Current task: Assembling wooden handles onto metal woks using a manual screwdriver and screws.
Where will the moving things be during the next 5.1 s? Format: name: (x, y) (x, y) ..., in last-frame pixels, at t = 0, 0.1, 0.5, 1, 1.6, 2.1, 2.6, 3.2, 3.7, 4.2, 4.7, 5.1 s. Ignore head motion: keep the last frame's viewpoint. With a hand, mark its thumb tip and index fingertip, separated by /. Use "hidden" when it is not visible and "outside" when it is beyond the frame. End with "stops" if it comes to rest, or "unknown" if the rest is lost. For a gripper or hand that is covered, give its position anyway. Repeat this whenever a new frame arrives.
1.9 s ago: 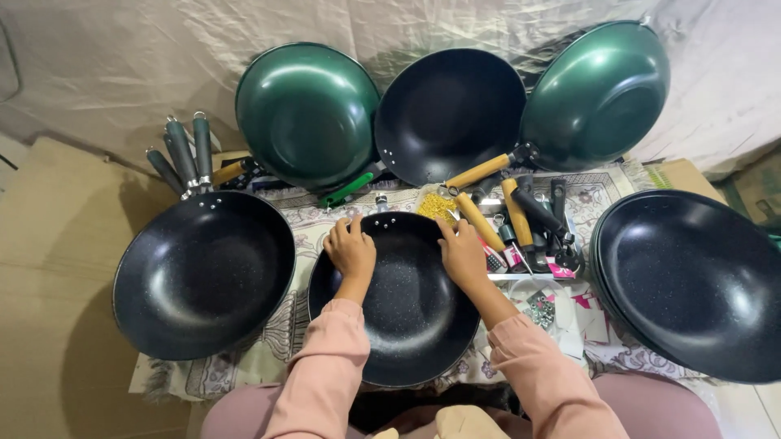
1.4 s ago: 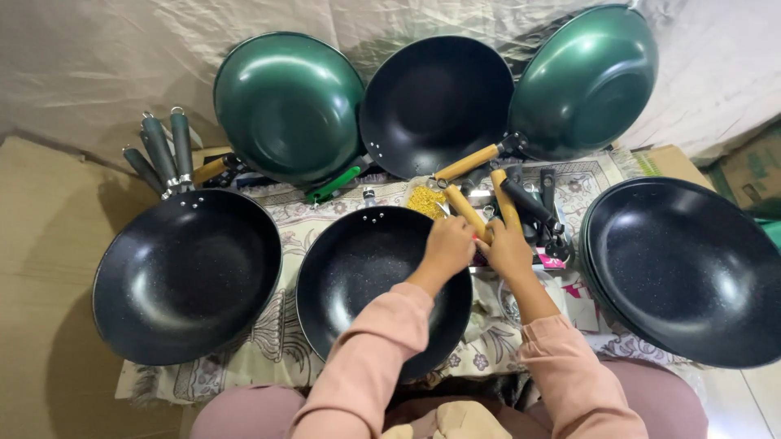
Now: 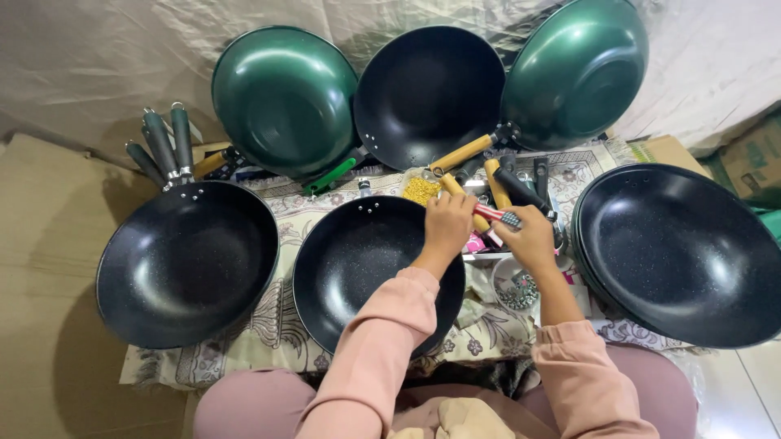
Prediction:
black wok with bare metal handle bracket: (377, 278) (377, 278) (393, 282) stops
red flag-patterned screwdriver: (491, 213) (497, 211) (453, 223) (420, 217) (368, 246) (368, 247) (367, 245) (353, 251) stops
left hand: (472, 209)/(474, 202) (461, 203)/(461, 194) (345, 228)/(338, 207) (321, 245)/(315, 224) (330, 231)/(331, 220) stops
right hand: (492, 225)/(501, 212) (502, 223)/(510, 211) (462, 229)/(468, 224) (423, 229)/(431, 216) (380, 254)/(381, 247) (378, 261)/(381, 244) (378, 260)/(380, 244) (371, 269)/(360, 254) (362, 266)/(365, 253) (371, 272)/(358, 265) (367, 265)/(364, 251) (363, 266)/(366, 249)

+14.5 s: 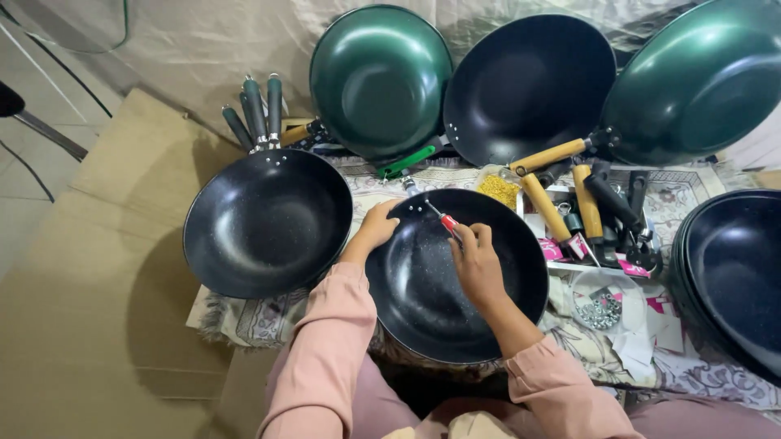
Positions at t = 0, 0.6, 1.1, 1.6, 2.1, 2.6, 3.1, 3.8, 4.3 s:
black wok with bare metal handle bracket: (456, 276) (456, 275) (456, 274) (453, 275) (450, 275) (434, 278) stops
red flag-patterned screwdriver: (448, 223) (448, 224) (446, 223) (445, 222) (475, 217) (555, 209) (569, 214) (590, 219) (590, 219)
left hand: (400, 220)/(405, 200) (399, 220)/(403, 200) (398, 219)/(402, 200) (397, 218)/(402, 199) (415, 210)/(409, 187) (552, 211)/(530, 191) (564, 219)/(559, 201) (521, 228)/(486, 188) (529, 296)/(521, 239)
right hand: (453, 240)/(457, 227) (451, 242)/(460, 226) (455, 248)/(451, 229) (450, 243)/(451, 228) (469, 232)/(480, 219) (540, 238)/(560, 220) (561, 232)/(573, 229) (540, 239)/(536, 233) (541, 238)/(535, 230)

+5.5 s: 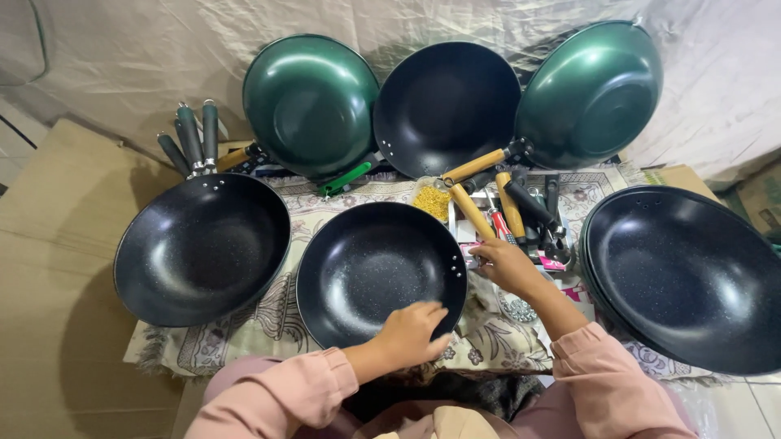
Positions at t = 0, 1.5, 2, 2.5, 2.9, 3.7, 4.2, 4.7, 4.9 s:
black wok handle: (532, 206) (521, 200) (515, 209) (512, 203) (507, 209) (510, 222) (528, 225) (531, 229) (525, 223)
left hand: (445, 336)/(443, 309) (507, 217)/(498, 184) (506, 211)/(501, 189) (490, 192)/(481, 187) (480, 202)/(473, 205) (492, 220)/(499, 231) (527, 227)/(519, 255) (537, 236)/(530, 258) (533, 260)/(511, 264)
right hand: (484, 270)/(472, 251) (531, 229)/(535, 198) (527, 233)/(527, 203) (524, 225)/(531, 200) (512, 216)/(535, 195) (498, 223)/(521, 196) (529, 204)/(541, 194) (532, 205)/(533, 203) (516, 227)/(519, 212)

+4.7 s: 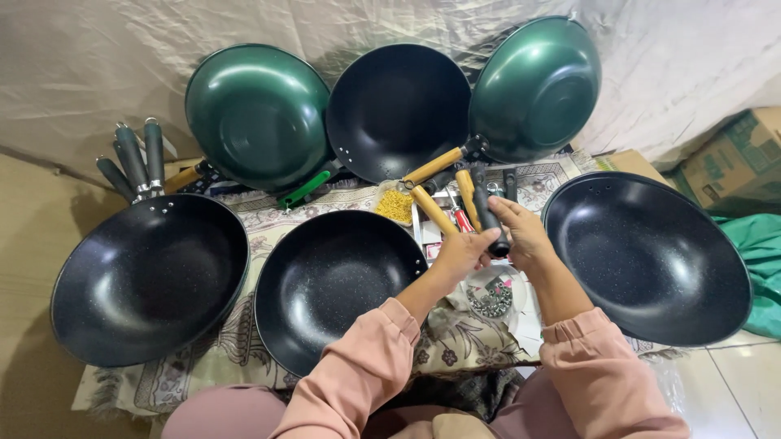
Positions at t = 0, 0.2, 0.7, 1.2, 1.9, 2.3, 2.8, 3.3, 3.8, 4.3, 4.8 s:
black wok handle: (491, 224) (484, 219) (476, 230) (473, 240) (477, 245) (477, 250) (472, 253) (468, 256) (470, 255) (477, 253) (481, 255)
left hand: (498, 230)/(494, 252) (496, 255)/(476, 260) (484, 236)/(474, 213) (455, 262)/(450, 245) (449, 270)/(448, 254) (448, 271)/(446, 255) (448, 272)/(447, 254) (449, 273)/(448, 251) (459, 274)/(449, 250) (459, 268)/(449, 253) (465, 269)/(456, 255)
right hand: (490, 200)/(492, 198) (477, 223)/(479, 208) (475, 248)/(474, 224) (477, 252)/(472, 231) (482, 255)/(473, 237) (480, 264)/(475, 243) (475, 266)/(469, 246) (469, 268)/(463, 248) (466, 270)/(459, 248) (496, 264)/(487, 240) (506, 264)/(490, 239)

